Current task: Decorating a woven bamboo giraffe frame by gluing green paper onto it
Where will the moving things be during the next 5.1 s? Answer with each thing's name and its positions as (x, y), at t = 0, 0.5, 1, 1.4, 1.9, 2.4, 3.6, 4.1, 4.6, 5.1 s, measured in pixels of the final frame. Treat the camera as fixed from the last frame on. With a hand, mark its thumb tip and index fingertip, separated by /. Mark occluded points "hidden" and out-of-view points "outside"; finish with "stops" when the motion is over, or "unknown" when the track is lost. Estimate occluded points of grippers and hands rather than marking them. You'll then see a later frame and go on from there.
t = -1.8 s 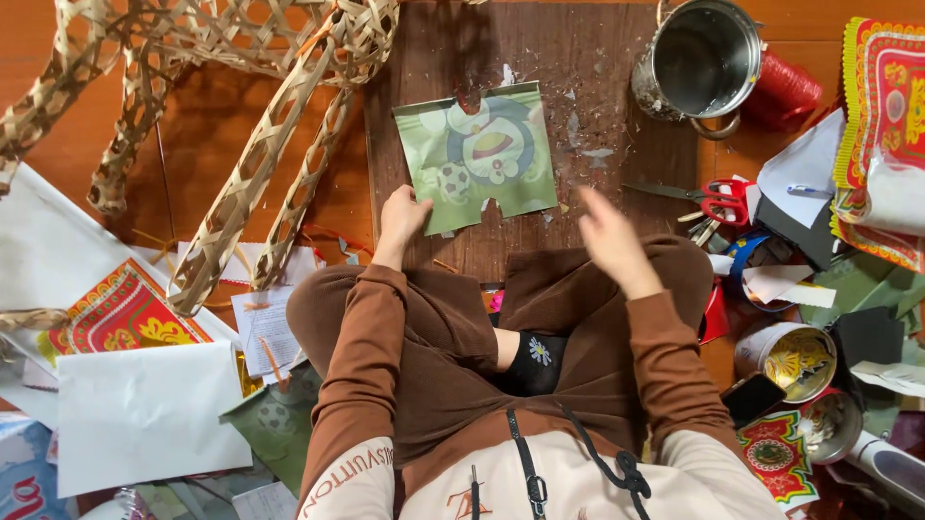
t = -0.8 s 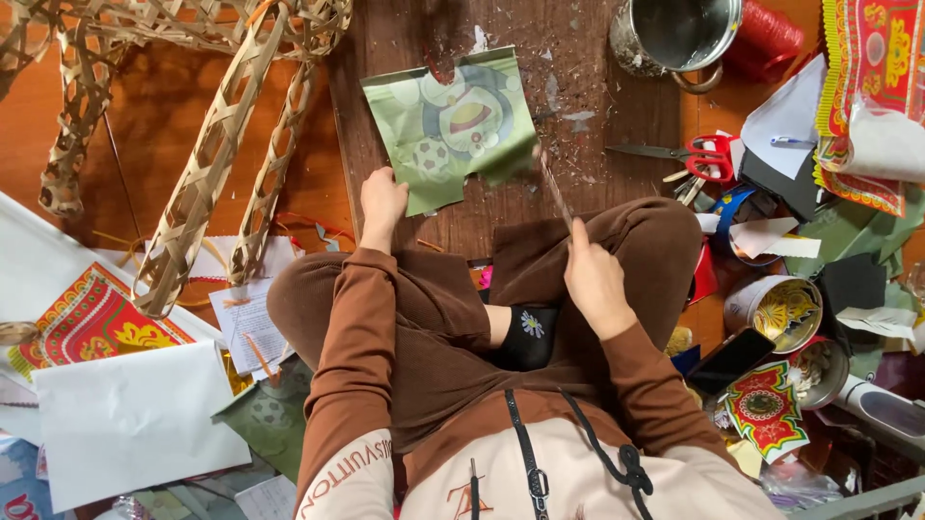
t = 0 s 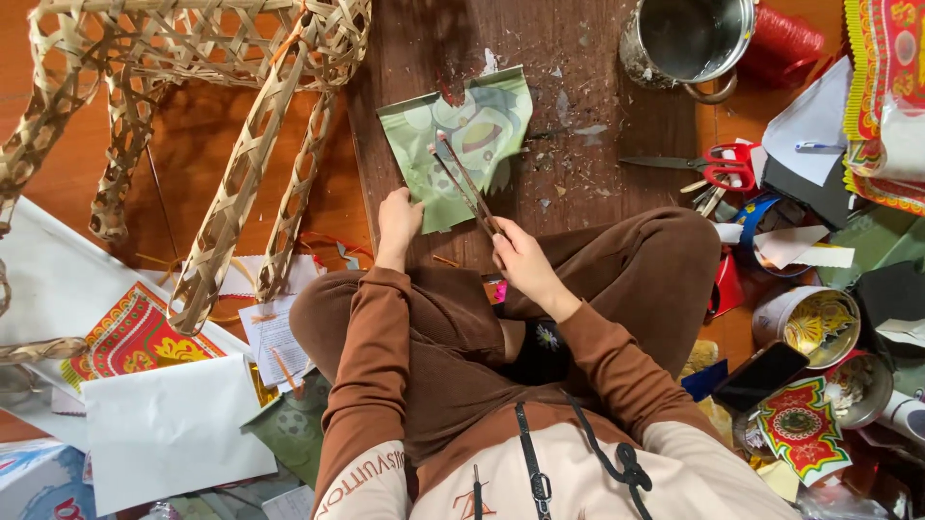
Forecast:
wooden stick glue brush: (467, 185) (522, 151) (534, 158) (468, 202) (428, 226) (449, 271) (440, 216) (513, 229) (409, 153) (465, 256)
left hand: (422, 206)/(414, 201) (423, 207)/(416, 201) (422, 206)/(416, 201) (431, 201)/(421, 198) (414, 179)/(422, 185) (425, 187)/(421, 188) (421, 184)/(419, 185) (423, 185)/(426, 184) (423, 182)/(424, 185) (420, 179)/(416, 182)
right hand: (499, 235)/(489, 220) (539, 201)/(530, 189) (559, 214)/(555, 195) (527, 238)/(508, 205) (503, 259)/(475, 223) (516, 282)/(506, 260) (498, 208)/(494, 189) (553, 224)/(546, 201) (475, 185)/(453, 151) (526, 258)/(508, 226)

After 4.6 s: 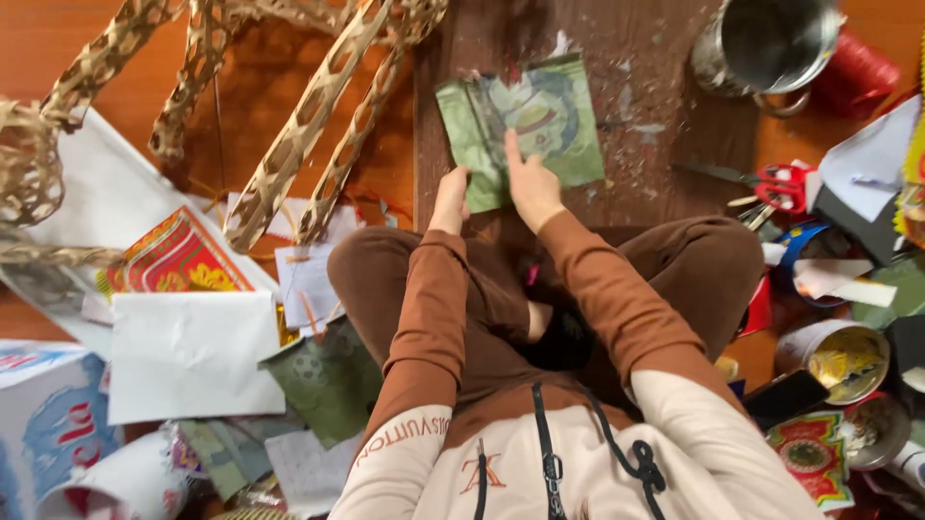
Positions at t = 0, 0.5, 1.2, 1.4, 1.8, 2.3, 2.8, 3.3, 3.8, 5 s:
green printed paper sheet: (523, 127) (515, 124) (516, 125) (515, 131) (523, 121) (522, 118) (576, 128) (617, 153) (658, 139) (549, 159)
woven bamboo giraffe frame: (296, 12) (296, 12) (296, 12) (296, 12) (296, 12) (296, 12) (296, 12) (238, 11) (378, 201) (363, 291)
wooden stick glue brush: (499, 113) (541, 218) (620, 159) (682, 139) (790, 96) (773, 147) stops
left hand: (468, 164)/(467, 168) (466, 160)/(459, 163) (466, 157)/(464, 158) (468, 161)/(466, 161) (478, 156)/(476, 156) (483, 142)/(483, 142) (372, 109)/(386, 117) (306, 95)/(300, 99) (428, 207)/(424, 193) (171, 29)/(192, 2)
right hand: (523, 172)/(507, 134) (565, 251)/(551, 216) (600, 201)/(606, 174) (652, 175)/(646, 169) (781, 121)/(761, 103) (637, 162)/(583, 180) (640, 124)/(594, 110) (677, 177)/(639, 167) (680, 179)/(622, 165) (506, 174)/(506, 160)

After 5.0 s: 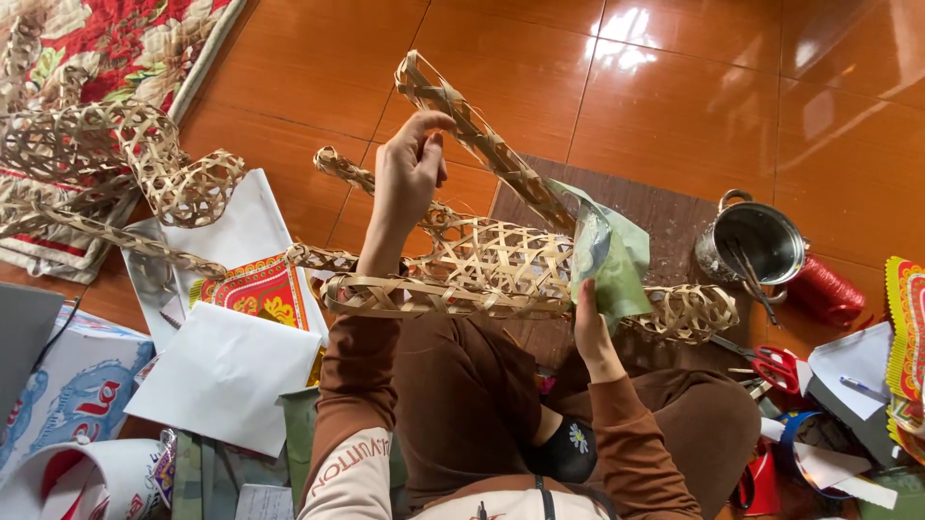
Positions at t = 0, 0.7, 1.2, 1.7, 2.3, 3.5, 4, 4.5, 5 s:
green printed paper sheet: (607, 253) (606, 252) (588, 263) (596, 287) (578, 292) (595, 292) (582, 298) (588, 293) (578, 305)
woven bamboo giraffe frame: (499, 260) (502, 253) (496, 258) (499, 265) (510, 281) (523, 281) (520, 283) (529, 283) (528, 286)
left hand: (439, 133)/(456, 126) (309, 346)/(308, 335) (370, 335)/(368, 323) (553, 275)/(557, 267) (536, 262)/(531, 265) (534, 261)/(519, 267) (527, 258)/(514, 265) (560, 262)/(567, 232) (577, 237)/(581, 227)
right hand: (583, 242)/(574, 259) (583, 263)/(564, 286) (556, 262)/(559, 281) (568, 334)/(567, 312) (531, 346)/(544, 286) (663, 255)/(680, 268) (564, 319)/(586, 273) (559, 321)/(577, 284) (557, 337)/(582, 282)

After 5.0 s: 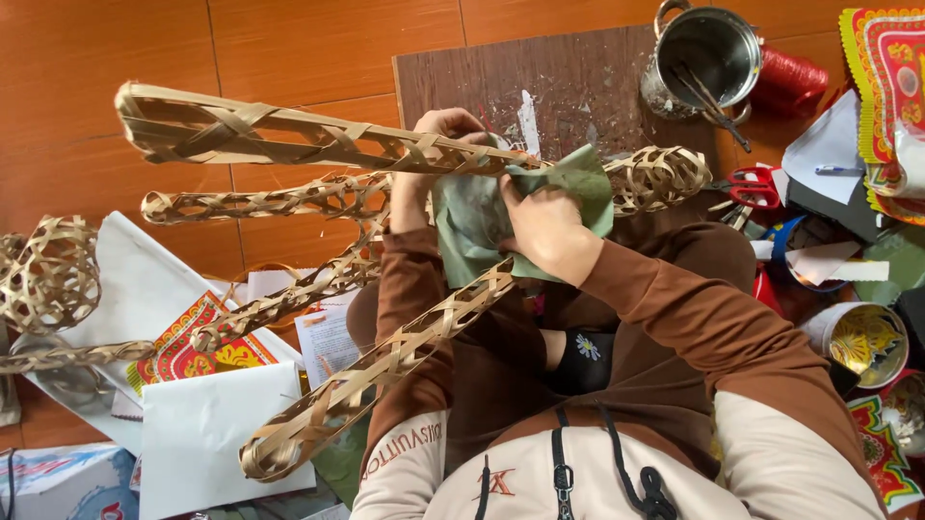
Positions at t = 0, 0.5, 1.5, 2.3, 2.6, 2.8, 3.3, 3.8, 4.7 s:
green printed paper sheet: (513, 209) (524, 199) (502, 160) (494, 141) (493, 139) (494, 139) (490, 143) (489, 145) (481, 150)
woven bamboo giraffe frame: (451, 217) (429, 213) (419, 187) (414, 189) (415, 190) (416, 191) (411, 192) (412, 191) (402, 198)
left hand: (483, 137)/(482, 123) (476, 203)/(468, 173) (468, 134)/(464, 143) (460, 197)/(457, 183) (458, 195)/(456, 185) (478, 205)/(457, 181) (477, 207)/(476, 180) (492, 219)/(492, 188) (469, 221)/(472, 226)
right hand: (505, 247)/(509, 181) (509, 240)/(507, 176) (485, 160)/(505, 120) (501, 111)/(512, 57) (499, 112)/(511, 59) (498, 113)/(510, 60) (496, 120)/(507, 66) (495, 120)/(504, 69) (491, 122)/(499, 73)

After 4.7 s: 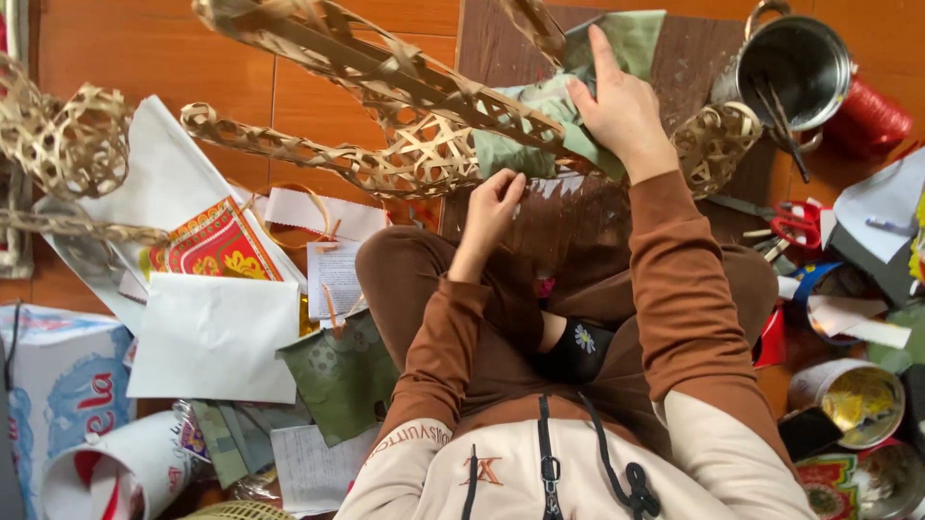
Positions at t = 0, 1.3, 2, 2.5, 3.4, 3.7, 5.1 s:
green printed paper sheet: (556, 108) (553, 109) (549, 116) (551, 117) (583, 223) (594, 239) (613, 234)
woven bamboo giraffe frame: (460, 142) (450, 138) (445, 141) (449, 141) (499, 192) (520, 198) (538, 200)
left hand: (524, 182)/(525, 189) (442, 148)/(443, 139) (442, 125)/(433, 117) (451, 138)/(438, 113) (589, 193)/(602, 164) (602, 208)/(615, 184) (627, 195)/(624, 182)
right hand: (575, 79)/(600, 24) (569, 85)/(592, 31) (567, 99)/(588, 49) (569, 101)/(591, 51) (642, 206)/(675, 186) (640, 193)/(641, 188) (677, 203)/(671, 192)

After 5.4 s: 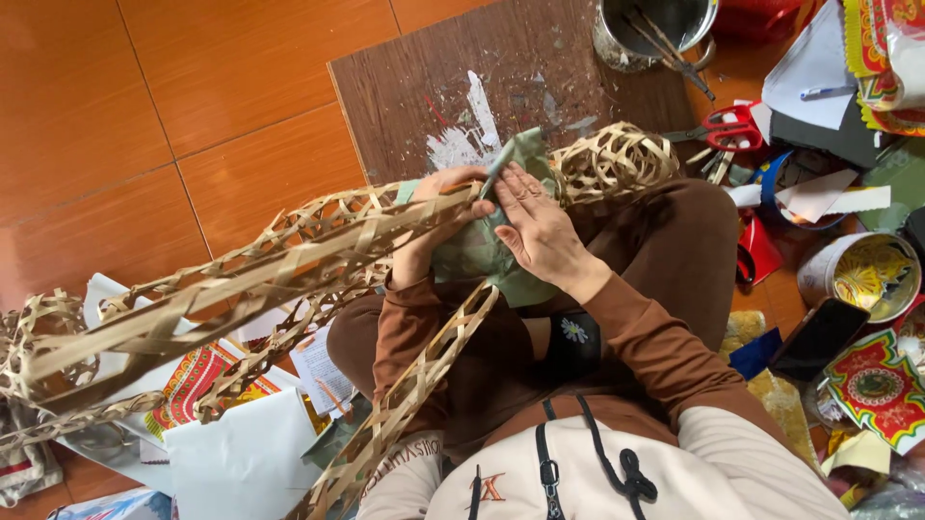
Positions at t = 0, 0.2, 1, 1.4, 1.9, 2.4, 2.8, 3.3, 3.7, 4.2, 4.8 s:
green printed paper sheet: (494, 234) (489, 237) (503, 241) (505, 235) (503, 238) (470, 196) (375, 147) (325, 169) (313, 171) (292, 174) outside
woven bamboo giraffe frame: (419, 228) (420, 227) (419, 230) (422, 229) (421, 232) (400, 208) (334, 194) (288, 226) (281, 232) (270, 230) (143, 134)
left hand: (501, 203)/(496, 170) (498, 209)/(481, 151) (500, 203)/(504, 168) (492, 194)/(498, 172) (495, 197)/(499, 176) (443, 150)/(455, 130) (284, 114)/(320, 57) (214, 154)/(259, 81) (197, 157)/(242, 84) (171, 172)/(230, 91) (108, 199)/(179, 169)
right hand: (491, 229)/(489, 178) (477, 235)/(479, 170) (514, 166)/(508, 168) (557, 200)/(549, 181) (547, 224)/(549, 191) (501, 255)/(515, 211) (452, 209)/(464, 172) (407, 174)/(418, 161) (403, 192)/(399, 178) (409, 195)/(385, 166) (449, 326)/(400, 271)

